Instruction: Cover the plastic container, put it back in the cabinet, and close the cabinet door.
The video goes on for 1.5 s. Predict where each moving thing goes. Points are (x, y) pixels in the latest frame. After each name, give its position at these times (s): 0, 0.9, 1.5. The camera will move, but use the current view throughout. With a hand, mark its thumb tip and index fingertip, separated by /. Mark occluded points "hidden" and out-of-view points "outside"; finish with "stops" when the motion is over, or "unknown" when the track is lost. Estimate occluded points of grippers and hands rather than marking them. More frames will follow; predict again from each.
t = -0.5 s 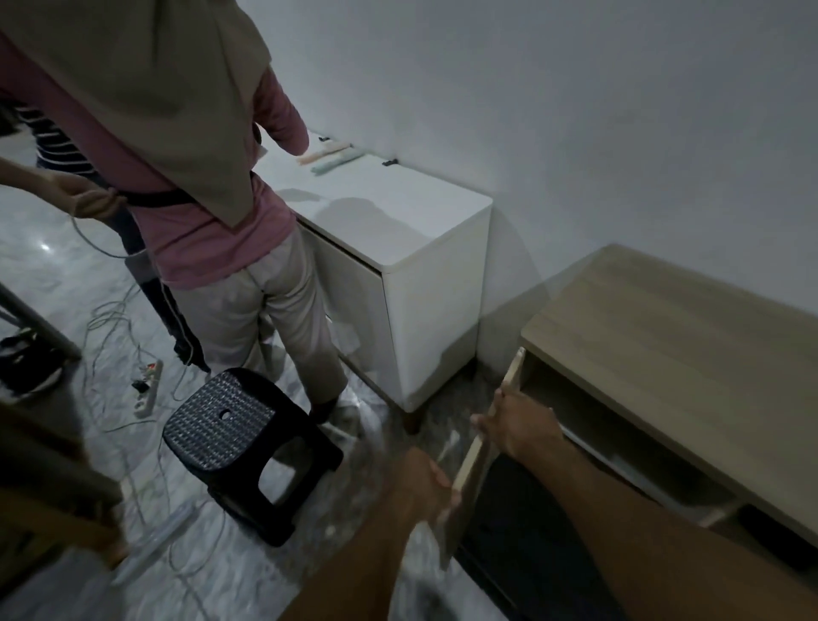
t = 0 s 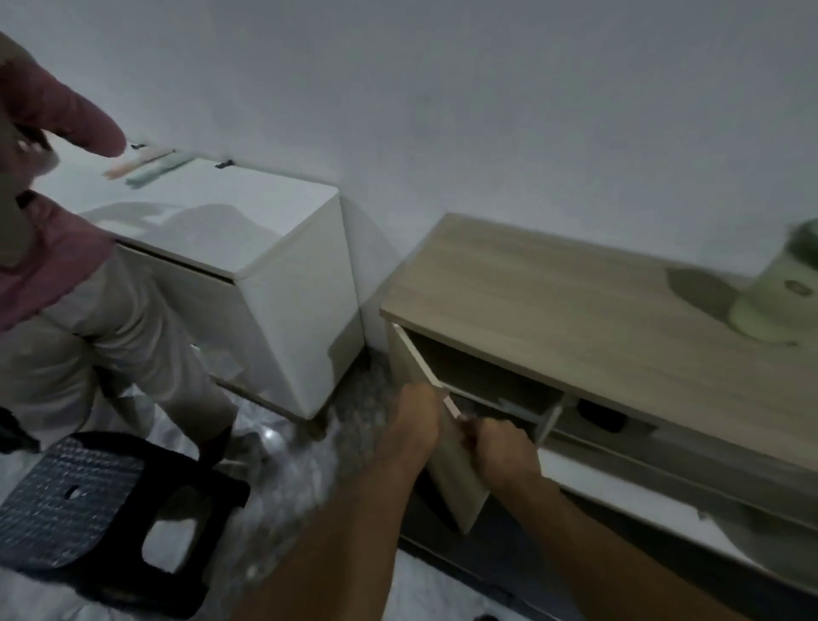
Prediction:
light wooden cabinet door: (442, 435) (455, 379) (452, 371)
left hand: (440, 397)/(431, 400) (502, 375)/(505, 372) (503, 360)/(503, 359)
right hand: (467, 438)/(461, 434) (541, 383)/(529, 376) (554, 382)/(540, 369)

